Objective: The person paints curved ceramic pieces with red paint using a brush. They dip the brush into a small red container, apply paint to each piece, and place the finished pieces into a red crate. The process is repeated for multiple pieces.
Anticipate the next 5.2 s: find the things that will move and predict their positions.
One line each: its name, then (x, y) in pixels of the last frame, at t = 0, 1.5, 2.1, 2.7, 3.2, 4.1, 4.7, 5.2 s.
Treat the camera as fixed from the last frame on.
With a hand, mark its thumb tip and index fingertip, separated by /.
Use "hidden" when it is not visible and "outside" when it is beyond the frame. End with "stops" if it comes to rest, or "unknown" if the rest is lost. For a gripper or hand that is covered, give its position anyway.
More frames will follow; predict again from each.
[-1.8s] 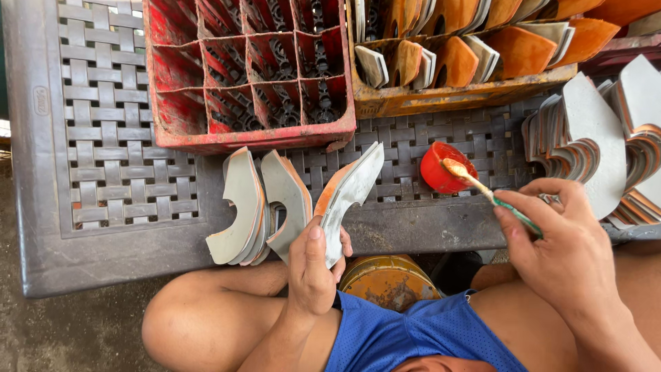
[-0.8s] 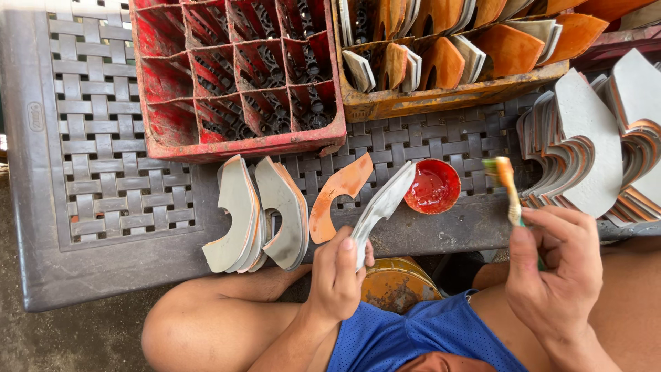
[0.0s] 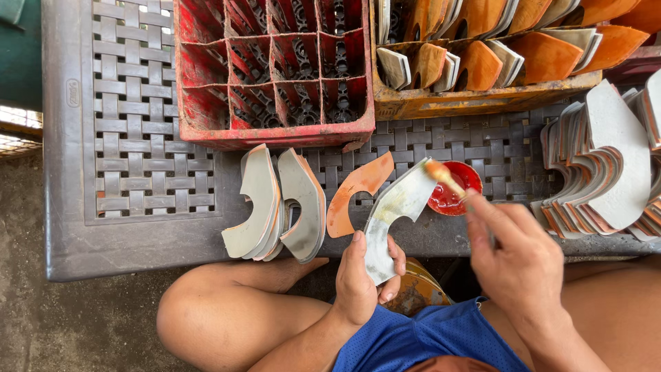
green-handled toothbrush: (461, 192) (461, 213) (455, 176) (436, 178) (403, 229) (392, 245) (469, 203) (531, 208)
small bunch of curved grey pieces: (390, 209) (374, 201) (365, 196) (373, 199) (374, 205) (377, 205) (356, 184) (364, 192)
left hand: (353, 233)/(390, 253) (335, 227)/(375, 246) (327, 235)/(370, 243) (334, 238)/(377, 249) (307, 244)/(378, 248) (303, 248)/(379, 240) (338, 238)/(355, 235) (361, 242)/(352, 228)
right hand: (466, 219)/(469, 196) (480, 235)/(468, 210) (460, 205)/(461, 180) (454, 198)/(448, 176) (431, 252)/(412, 227) (419, 265)/(400, 240) (481, 220)/(482, 208) (543, 232)/(547, 211)

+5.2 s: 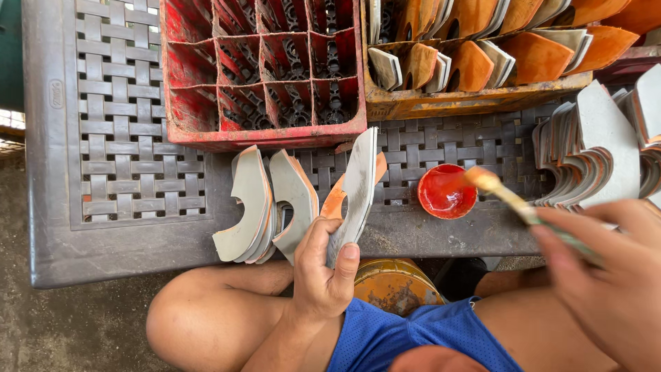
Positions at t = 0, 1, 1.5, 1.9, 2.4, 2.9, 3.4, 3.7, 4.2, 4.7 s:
green-handled toothbrush: (525, 211) (563, 202) (433, 239) (443, 228) (500, 180) (457, 198) (456, 200) (427, 247) (438, 230) (418, 262)
small bunch of curved grey pieces: (358, 194) (388, 210) (401, 213) (399, 216) (403, 215) (405, 215) (403, 211) (396, 208) (400, 212) (402, 211)
left hand: (355, 244)/(347, 229) (384, 255)/(362, 231) (387, 256)/(368, 232) (387, 257)/(368, 232) (388, 257)/(372, 233) (390, 254)/(373, 231) (391, 255)/(372, 229) (403, 274)/(365, 217) (407, 275)/(352, 201) (400, 266)/(352, 196)
right hand: (537, 235)/(540, 214) (584, 228)/(579, 203) (460, 254)/(443, 230) (471, 243)/(458, 218) (515, 197)/(521, 178) (467, 213)/(468, 192) (468, 216)/(470, 197) (458, 264)/(443, 241) (455, 245)/(450, 232) (446, 277)/(429, 255)

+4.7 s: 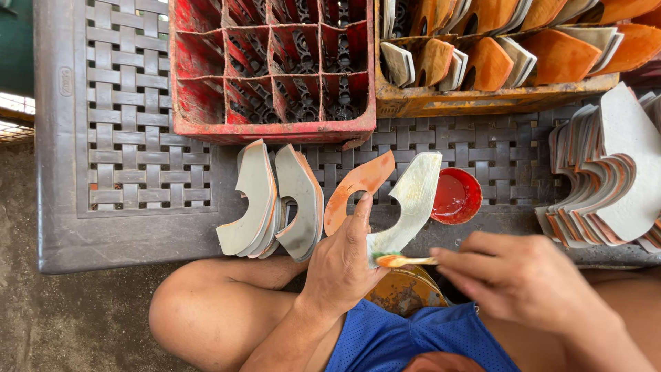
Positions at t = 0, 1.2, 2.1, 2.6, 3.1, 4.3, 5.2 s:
green-handled toothbrush: (426, 261) (548, 175) (522, 208) (485, 212) (484, 232) (468, 225) (470, 229)
small bunch of curved grey pieces: (411, 209) (446, 238) (446, 215) (362, 211) (357, 212) (423, 258) (418, 253)
left hand: (407, 264)/(360, 192) (422, 286)/(394, 233) (482, 293)/(456, 204) (398, 250)/(383, 210) (392, 246)/(380, 210) (416, 293)/(440, 268) (429, 296)/(442, 262)
right hand: (454, 277)/(437, 255) (548, 191)/(565, 170) (448, 251)/(482, 241) (494, 232)/(504, 217) (489, 248)/(501, 233) (481, 238)/(481, 219) (478, 237)/(477, 221)

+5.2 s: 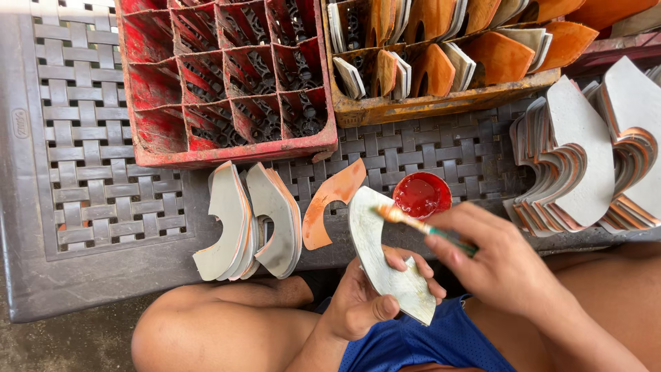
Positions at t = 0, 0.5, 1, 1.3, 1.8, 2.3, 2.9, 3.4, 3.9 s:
green-handled toothbrush: (426, 228) (467, 199) (466, 180) (473, 175) (454, 196) (454, 193) (463, 183) (437, 203) (496, 161)
small bunch of curved grey pieces: (377, 258) (396, 217) (387, 201) (388, 203) (393, 212) (395, 211) (390, 210) (383, 208) (388, 212)
left hand: (389, 301)/(401, 264) (346, 250)/(366, 214) (346, 236)/(361, 199) (346, 235)/(361, 200) (349, 244)/(367, 206) (344, 240)/(364, 208) (339, 242)/(359, 206) stops
right hand: (433, 236)/(431, 220) (487, 216)/(486, 198) (476, 195)/(480, 173) (486, 192)/(489, 172) (466, 209)/(466, 190) (464, 208)/(460, 186) (472, 202)/(475, 177) (453, 215)/(455, 193) (492, 175)/(512, 138)

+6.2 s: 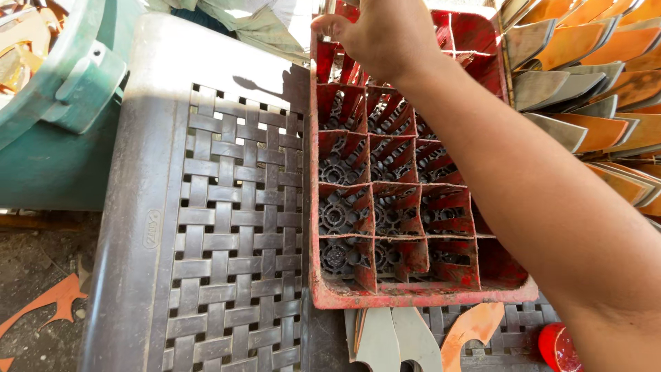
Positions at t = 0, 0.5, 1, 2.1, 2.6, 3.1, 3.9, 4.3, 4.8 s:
curved orange piece: (467, 327) (467, 327) (467, 327) (487, 309) (521, 329) (490, 323) (518, 322) (600, 335) (573, 323)

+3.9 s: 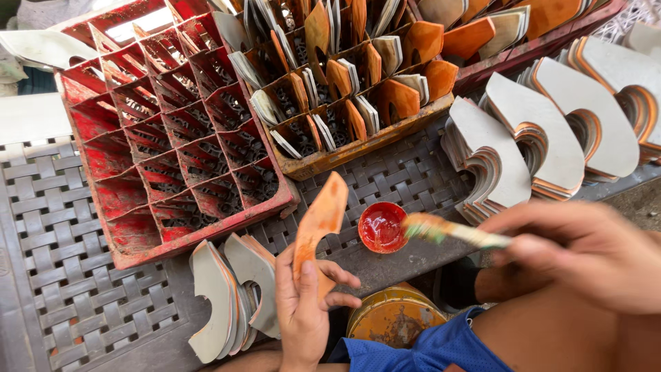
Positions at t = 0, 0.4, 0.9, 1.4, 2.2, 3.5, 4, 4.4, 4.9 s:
green-handled toothbrush: (473, 236) (443, 195) (438, 169) (449, 195) (421, 208) (402, 232) (383, 266) (383, 262) (432, 181)
curved orange piece: (314, 225) (379, 210) (369, 208) (369, 222) (361, 217) (368, 232) (364, 235) (359, 235) (336, 235)
left hand: (309, 266)/(312, 244) (375, 253)/(379, 240) (368, 260)/(366, 245) (364, 269)/(361, 250) (355, 267)/(357, 257) (318, 298)/(361, 267) (317, 303)/(360, 269) (312, 307)/(356, 267) (292, 299)/(326, 274)
right hand: (505, 243)/(484, 239) (469, 220)/(458, 193) (454, 208)/(447, 182) (464, 204)/(457, 173) (455, 230)/(438, 208) (434, 253)/(411, 231) (423, 271)/(399, 251) (425, 268)/(403, 249) (437, 203)/(439, 173)

